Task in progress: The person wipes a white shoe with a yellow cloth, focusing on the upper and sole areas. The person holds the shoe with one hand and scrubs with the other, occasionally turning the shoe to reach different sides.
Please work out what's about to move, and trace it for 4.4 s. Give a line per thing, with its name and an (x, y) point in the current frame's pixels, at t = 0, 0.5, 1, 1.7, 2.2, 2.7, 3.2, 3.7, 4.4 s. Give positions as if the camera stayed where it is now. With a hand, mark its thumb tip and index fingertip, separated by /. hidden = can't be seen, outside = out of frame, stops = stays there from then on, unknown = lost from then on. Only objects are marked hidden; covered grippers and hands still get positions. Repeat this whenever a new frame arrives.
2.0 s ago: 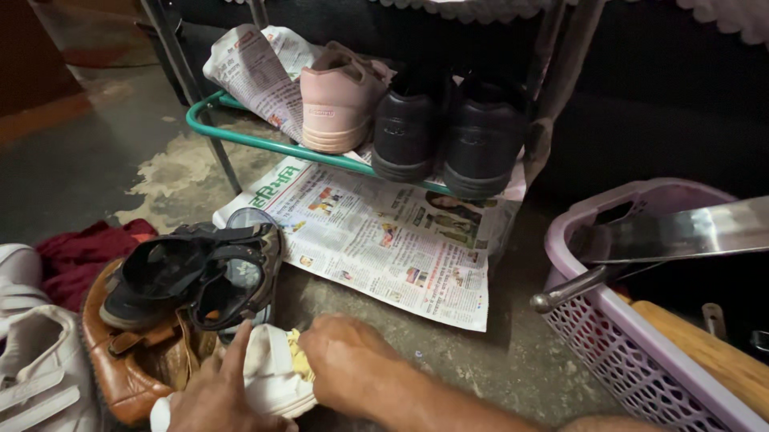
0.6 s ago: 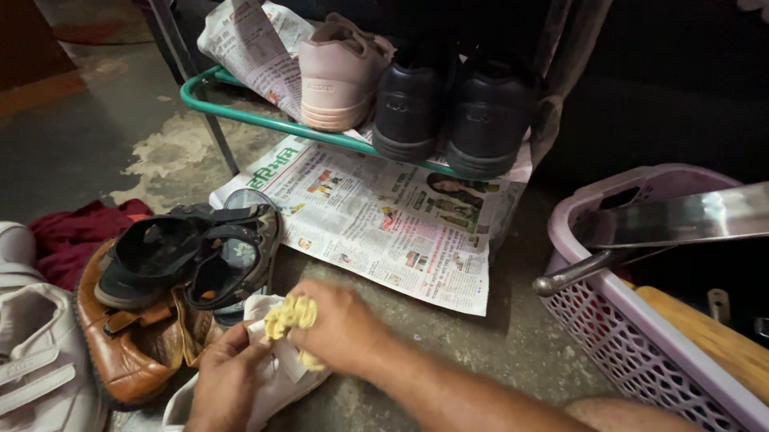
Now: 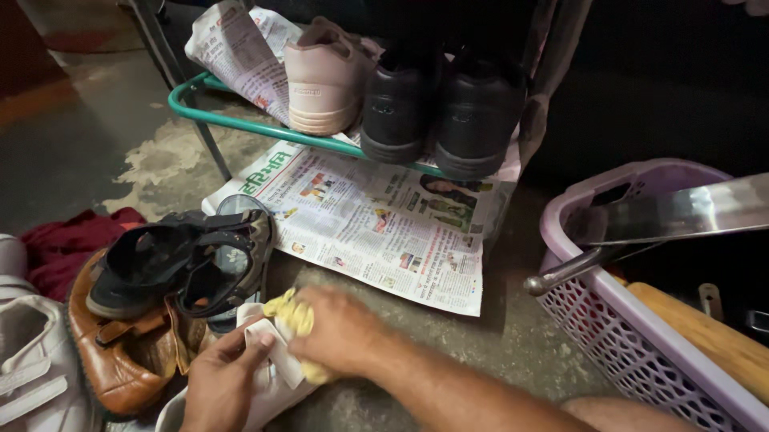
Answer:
white velcro shoe: (264, 370) (269, 367) (267, 363) (259, 367) (263, 369) (265, 366) (278, 362) (266, 357) (273, 371)
yellow cloth: (293, 319) (292, 309) (279, 351) (291, 347) (314, 327) (312, 324) (318, 315) (327, 368) (376, 348)
left hand: (265, 337)/(265, 317) (265, 341)/(267, 324) (263, 341)/(267, 323) (260, 343)/(266, 327) (252, 346)/(265, 337) (274, 344)/(273, 339) (261, 315)/(237, 332) (277, 284)/(280, 304) (311, 329)/(298, 310)
right hand: (293, 345)/(299, 302) (295, 328)/(302, 299) (278, 369)/(281, 342) (298, 348)/(296, 323) (305, 330)/(313, 313) (312, 323)/(317, 306) (315, 318)/(323, 304) (307, 367)/(306, 347) (332, 315)/(347, 311)

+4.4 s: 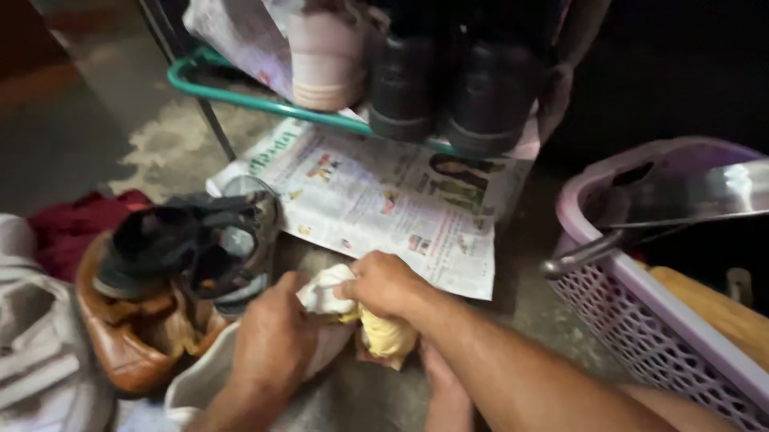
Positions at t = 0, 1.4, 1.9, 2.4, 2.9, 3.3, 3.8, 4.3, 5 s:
white velcro shoe: (279, 354) (271, 341) (267, 345) (274, 345) (277, 355) (281, 361) (269, 353) (262, 354) (264, 358)
yellow cloth: (382, 331) (285, 305) (256, 313) (311, 274) (271, 285) (285, 267) (296, 241) (287, 300) (297, 294)
left hand: (316, 313)/(303, 294) (273, 290)/(294, 287) (263, 299)/(284, 289) (257, 303)/(282, 301) (259, 301)/(287, 289) (243, 264)/(291, 274) (346, 376)/(348, 337) (319, 372)/(315, 313) (316, 366)/(317, 311)
right hand: (337, 299)/(352, 294) (300, 329)/(304, 303) (274, 332)/(262, 286) (309, 296)/(324, 267) (280, 323)/(283, 276) (298, 302)/(304, 273) (300, 282)/(314, 241) (314, 320)/(312, 298) (325, 318)/(323, 293)

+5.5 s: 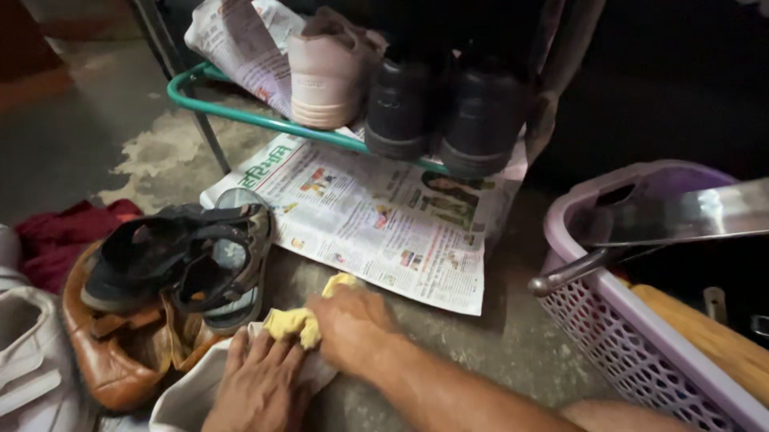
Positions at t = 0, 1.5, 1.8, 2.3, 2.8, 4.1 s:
white velcro shoe: (255, 372) (261, 366) (261, 369) (278, 358) (282, 352) (275, 348)
yellow cloth: (297, 322) (326, 276) (311, 298) (307, 312) (295, 302) (280, 292)
left hand: (306, 383)/(304, 330) (305, 385)/(300, 318) (301, 383)/(303, 318) (299, 399)/(296, 337) (297, 390)/(282, 336) (262, 309)/(272, 289)
right hand: (328, 335)/(318, 317) (343, 297)/(337, 279) (334, 313)/(328, 297) (333, 334)/(328, 317) (327, 328)/(322, 310) (283, 327)/(291, 288)

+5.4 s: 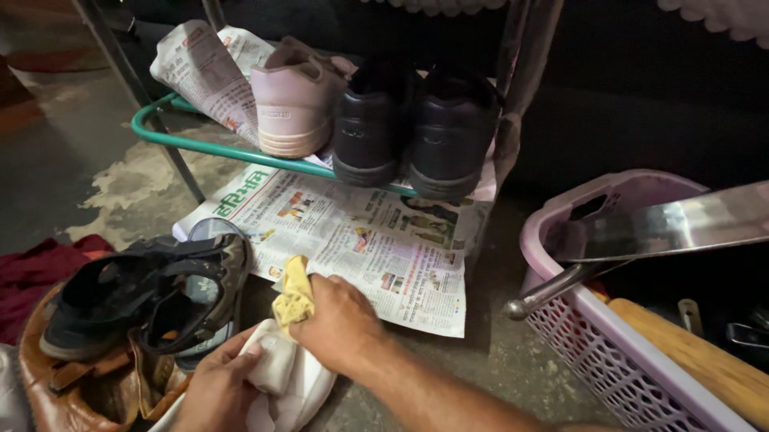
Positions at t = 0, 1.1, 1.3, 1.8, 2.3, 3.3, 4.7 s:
white velcro shoe: (270, 378) (253, 394) (262, 396) (242, 389) (247, 397) (266, 383) hidden
yellow cloth: (293, 296) (241, 376) (260, 324) (228, 365) (246, 364) (278, 333) (239, 356)
left hand: (256, 347)/(269, 328) (247, 363)/(258, 337) (250, 355)/(263, 334) (235, 350)/(253, 333) (252, 365)/(267, 335) (249, 358)/(264, 338) (242, 354)/(260, 333)
right hand: (293, 323)/(311, 297) (246, 412)/(253, 385) (255, 355)/(275, 325) (258, 395)/(236, 349) (281, 394)/(254, 350) (299, 361)/(291, 319) (260, 381)/(258, 355)

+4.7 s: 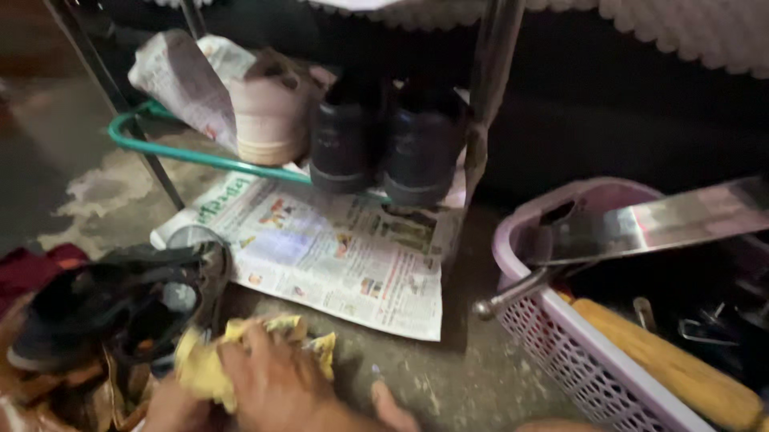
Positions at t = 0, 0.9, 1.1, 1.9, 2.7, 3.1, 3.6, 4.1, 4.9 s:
white velcro shoe: hidden (200, 416) (204, 417) (232, 387) (217, 400) (229, 386) (221, 397) (223, 409) (234, 406)
yellow cloth: (219, 358) (237, 359) (244, 352) (276, 316) (256, 337) (291, 312) (276, 314) (261, 346) (254, 334)
left hand: (223, 357)/(241, 336) (234, 360)/(247, 340) (227, 362)/(242, 340) (205, 352)/(215, 335) (258, 416)/(263, 371) (253, 413)/(259, 367) (222, 411)/(223, 346) (234, 417)/(232, 359) (244, 425)/(244, 350)
right hand: (240, 382)/(237, 357) (306, 334)/(322, 312) (261, 351)/(276, 323) (282, 340)/(282, 314) (277, 350)/(267, 331) (306, 327)/(301, 310) (301, 329)/(286, 307) (282, 367)/(265, 344) (270, 349)/(265, 327)

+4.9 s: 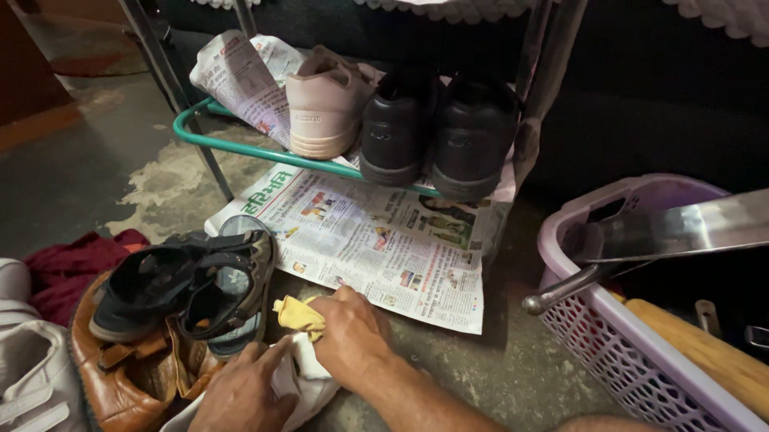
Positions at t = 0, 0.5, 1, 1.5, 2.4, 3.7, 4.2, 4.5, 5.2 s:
white velcro shoe: (279, 384) (270, 385) (280, 377) (272, 380) (227, 303) (247, 310) (247, 378) (242, 366) (255, 398)
yellow cloth: (300, 317) (320, 315) (334, 299) (308, 314) (264, 225) (283, 234) (270, 303) (285, 306) (267, 328)
left hand: (289, 402)/(288, 333) (292, 397)/(284, 335) (270, 380)/(274, 329) (236, 364)/(244, 352) (205, 258)/(217, 258) (234, 272)/(243, 263) (224, 346)/(228, 333) (267, 369)/(247, 335) outside/(249, 350)
right hand: (315, 332)/(310, 311) (346, 326)/(335, 308) (357, 318)/(348, 308) (321, 328)/(322, 317) (266, 246)/(278, 219) (291, 259)/(297, 234) (277, 323)/(279, 297) (296, 329)/(293, 300) (277, 347)/(265, 330)

